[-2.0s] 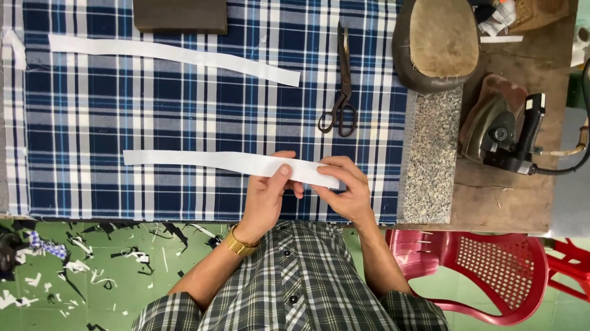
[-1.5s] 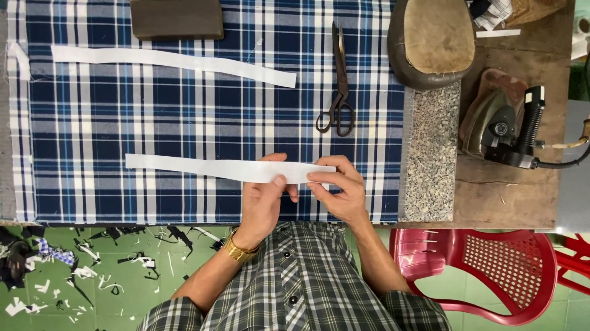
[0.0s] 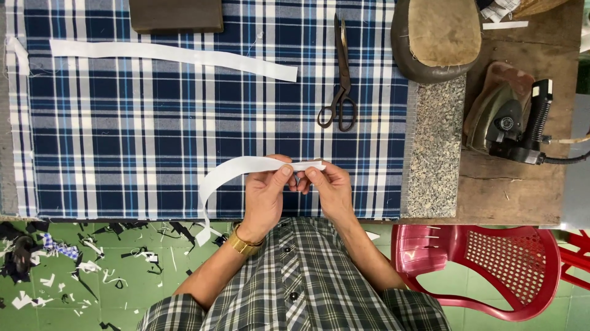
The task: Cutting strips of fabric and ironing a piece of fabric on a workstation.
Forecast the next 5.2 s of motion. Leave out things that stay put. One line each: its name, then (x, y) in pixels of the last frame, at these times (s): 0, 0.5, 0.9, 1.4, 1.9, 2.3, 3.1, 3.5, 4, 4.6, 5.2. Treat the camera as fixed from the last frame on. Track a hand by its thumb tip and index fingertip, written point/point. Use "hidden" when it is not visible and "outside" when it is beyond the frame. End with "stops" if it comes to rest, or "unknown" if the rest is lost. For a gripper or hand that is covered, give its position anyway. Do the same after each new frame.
white fabric strip: (227, 170) (222, 167) (219, 162) (214, 161) (207, 165) (205, 157) (181, 166) (194, 178) (182, 165) (180, 170) (181, 170)
large dark tailor's scissors: (344, 84) (344, 84) (344, 84) (344, 84) (344, 84) (344, 84) (344, 119) (312, 162) (294, 172) (284, 173) (285, 171)
left hand: (291, 165)/(294, 159) (290, 164)/(294, 158) (291, 163)/(295, 164) (287, 162)/(288, 165) (289, 162)/(292, 167) (286, 158)/(290, 167) (269, 152)/(276, 153) (271, 147)/(282, 141) (265, 145)/(273, 143) stops
right hand: (309, 170)/(302, 167) (307, 166)/(300, 168) (301, 165)/(295, 167) (303, 165)/(297, 166) (296, 168)/(295, 171) (293, 164)/(291, 169) (345, 146)/(353, 124) (318, 203)/(308, 184) (312, 220)/(292, 186) (296, 223)/(287, 178) (293, 221)/(288, 174)

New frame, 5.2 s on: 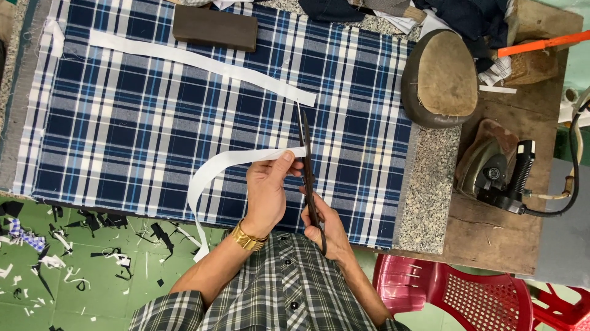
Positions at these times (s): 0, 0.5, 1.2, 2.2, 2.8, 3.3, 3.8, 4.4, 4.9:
white fabric strip: (210, 167) (208, 166) (208, 167) (209, 168) (207, 168) (204, 164) (205, 163) (201, 148) (202, 152)

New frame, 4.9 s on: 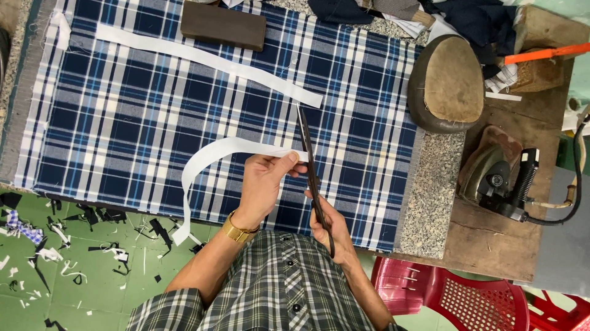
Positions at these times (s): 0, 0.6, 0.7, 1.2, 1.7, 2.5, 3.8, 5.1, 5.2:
white fabric strip: (210, 151) (209, 144) (209, 142) (205, 141) (208, 135) (209, 131) (212, 122) (212, 115) (213, 115)
left hand: (296, 156)/(299, 157) (296, 154)/(298, 157) (296, 154)/(298, 156) (294, 155)/(295, 157) (293, 155)/(294, 156) (291, 158)/(293, 157) (289, 160)/(293, 155) (285, 165)/(291, 158) (284, 165)/(291, 157)

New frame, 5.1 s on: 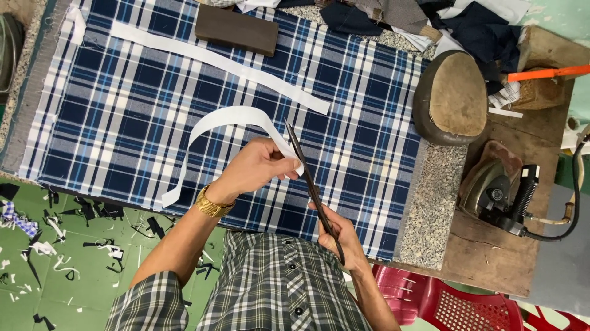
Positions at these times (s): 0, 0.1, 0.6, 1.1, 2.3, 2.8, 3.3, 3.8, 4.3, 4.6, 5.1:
white fabric strip: (226, 115) (227, 115) (231, 103) (230, 104) (238, 117) (220, 131) (209, 137) (212, 137) (212, 121) (211, 127) (212, 128)
large dark tailor's scissors: (313, 189) (313, 189) (314, 191) (313, 192) (387, 150) stops
left hand: (294, 167)/(301, 161) (293, 167)/(300, 160) (295, 166)/(301, 162) (297, 166)/(301, 164) (314, 140)/(318, 126) (292, 139)/(302, 133) (293, 155)/(297, 141) (301, 167)/(298, 145) (303, 183)/(299, 155) (301, 193)/(301, 168) (299, 189)/(301, 167)
right hand: (318, 237)/(309, 204) (319, 236)/(309, 204) (319, 235)/(310, 204) (318, 237)/(310, 206) (374, 181)/(393, 166) (367, 178)/(374, 171) (307, 166)/(310, 166) (373, 156)/(372, 159) (346, 174)/(344, 166) (314, 187)/(309, 174) (315, 189)/(310, 177)

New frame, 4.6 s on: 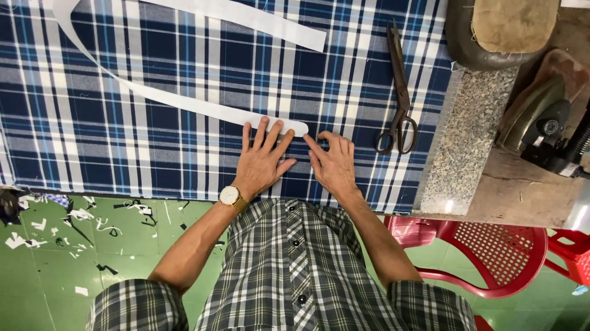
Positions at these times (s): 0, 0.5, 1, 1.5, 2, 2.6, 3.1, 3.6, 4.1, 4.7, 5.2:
white fabric strip: (171, 98) (172, 100) (172, 100) (171, 99) (221, 157) (279, 200) (286, 196) (284, 200) (282, 203) stops
large dark tailor's scissors: (402, 97) (402, 97) (402, 97) (402, 97) (404, 100) (381, 129) (331, 179) (326, 173) (320, 167) stops
left hand: (298, 160)/(294, 130) (295, 156)/(294, 129) (280, 150)/(277, 124) (279, 127)/(278, 113) (307, 132)/(304, 117) (305, 131)/(307, 112) (307, 126)/(305, 95) (307, 128)/(302, 94) (301, 132)/(292, 100) (304, 132)/(293, 101) (303, 136)/(296, 105)
right hand: (313, 151)/(304, 136) (314, 153)/(307, 140) (313, 147)/(304, 133) (314, 148)/(305, 134) (388, 141)/(390, 128) (358, 162)/(370, 137) (339, 217)/(315, 173) (323, 215)/(319, 169) (319, 206)/(320, 165) stops

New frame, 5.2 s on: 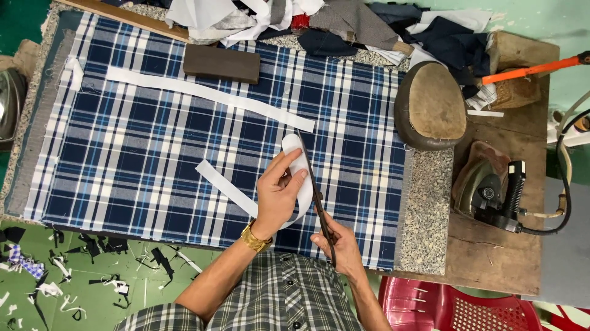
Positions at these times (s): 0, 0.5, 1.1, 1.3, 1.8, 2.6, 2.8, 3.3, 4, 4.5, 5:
white fabric strip: (288, 223) (288, 222) (291, 222) (292, 221) (291, 221) (292, 220) (292, 219) (294, 220) (278, 229) (270, 237) (240, 242)
large dark tailor's scissors: (316, 197) (317, 198) (317, 198) (318, 198) (318, 199) (318, 198) (319, 198) (320, 199) (338, 181) (365, 168) (360, 171)
left hand: (304, 173)/(300, 152) (304, 171)/(300, 150) (305, 173)/(300, 151) (305, 173)/(301, 150) (304, 173)/(300, 150) (304, 173)/(299, 151) (304, 173)/(300, 151) (305, 173)/(301, 151) (301, 172)/(284, 140) (292, 178)/(278, 147) (283, 208)/(290, 195)
right hand: (313, 236)/(316, 206) (316, 237)/(315, 207) (315, 235)/(315, 207) (316, 234)/(317, 207) (316, 237)/(315, 208) (317, 237)/(315, 208) (316, 236)/(315, 206) (316, 234)/(317, 207) (324, 204)/(334, 190) (359, 195)/(370, 182) (303, 164)/(303, 160)

